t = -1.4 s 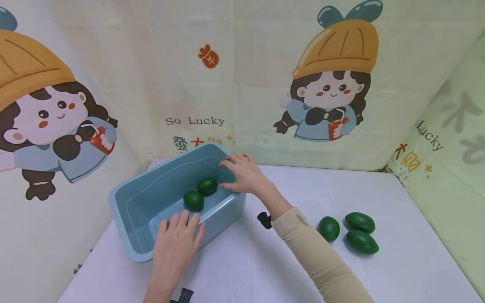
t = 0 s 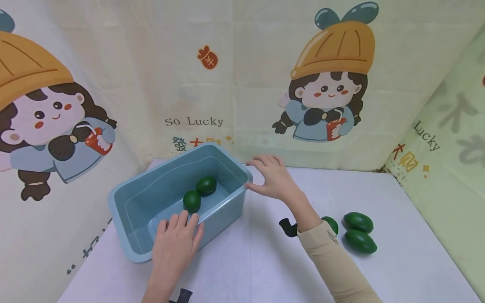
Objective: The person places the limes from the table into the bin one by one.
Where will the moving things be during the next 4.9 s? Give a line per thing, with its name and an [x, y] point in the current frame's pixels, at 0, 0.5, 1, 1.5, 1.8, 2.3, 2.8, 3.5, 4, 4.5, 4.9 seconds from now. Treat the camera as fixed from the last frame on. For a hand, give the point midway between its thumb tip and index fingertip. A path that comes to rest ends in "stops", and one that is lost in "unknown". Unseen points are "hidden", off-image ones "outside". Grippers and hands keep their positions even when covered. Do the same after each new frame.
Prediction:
right hand: [246, 176] [259, 182] [270, 189] [280, 193] [287, 195] [296, 201] [304, 206] [317, 211] [324, 216] [326, 221] [328, 224]

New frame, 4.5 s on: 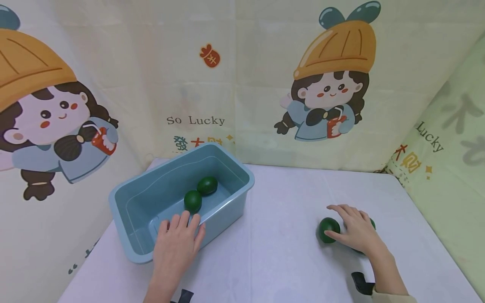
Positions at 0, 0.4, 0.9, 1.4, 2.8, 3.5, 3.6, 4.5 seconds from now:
right hand: [328, 222] [331, 225] [333, 229] [335, 230] [331, 232] stops

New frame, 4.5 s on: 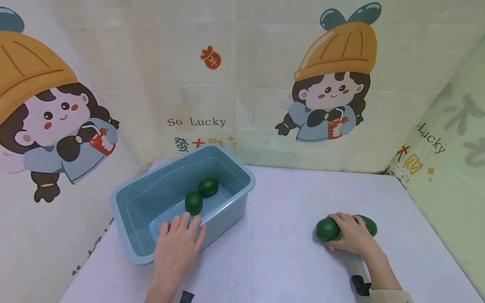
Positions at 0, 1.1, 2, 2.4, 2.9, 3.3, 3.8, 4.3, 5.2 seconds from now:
green lime: [328, 229] [324, 215] [315, 201] [308, 197] [298, 189] [291, 185] [284, 182] [274, 179] [254, 176]
right hand: [329, 232] [326, 218] [316, 205] [309, 201] [298, 193] [292, 188] [283, 185] [274, 182] [253, 178]

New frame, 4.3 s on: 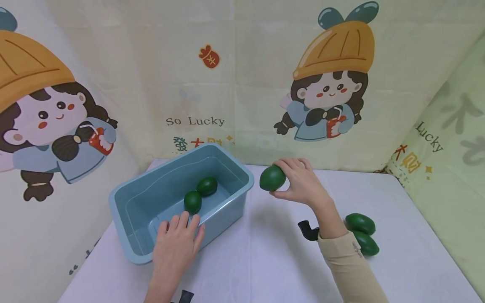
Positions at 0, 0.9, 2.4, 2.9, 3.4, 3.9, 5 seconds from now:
green lime: [273, 178] [252, 174] [231, 174] [227, 176] [222, 177] [219, 180] [223, 197]
right hand: [272, 181] [251, 177] [231, 176] [226, 178] [221, 180] stops

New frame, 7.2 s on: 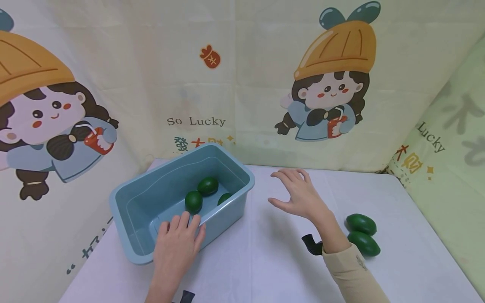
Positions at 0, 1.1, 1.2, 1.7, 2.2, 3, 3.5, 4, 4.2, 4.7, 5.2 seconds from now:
right hand: [271, 189] [299, 199] [301, 200] [309, 203] [319, 209] [336, 219] [350, 225] [364, 231] [368, 234] [372, 241] [371, 245]

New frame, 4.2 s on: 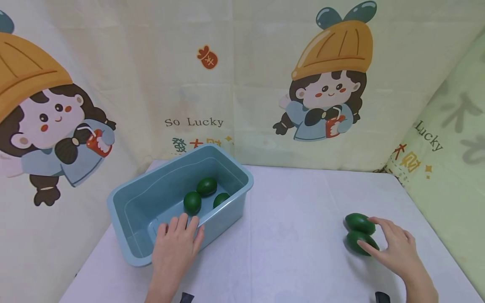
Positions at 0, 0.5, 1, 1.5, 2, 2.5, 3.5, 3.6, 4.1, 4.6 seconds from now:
right hand: [366, 233] [371, 240] [370, 244] [370, 245] [369, 246] [369, 247] [367, 246] stops

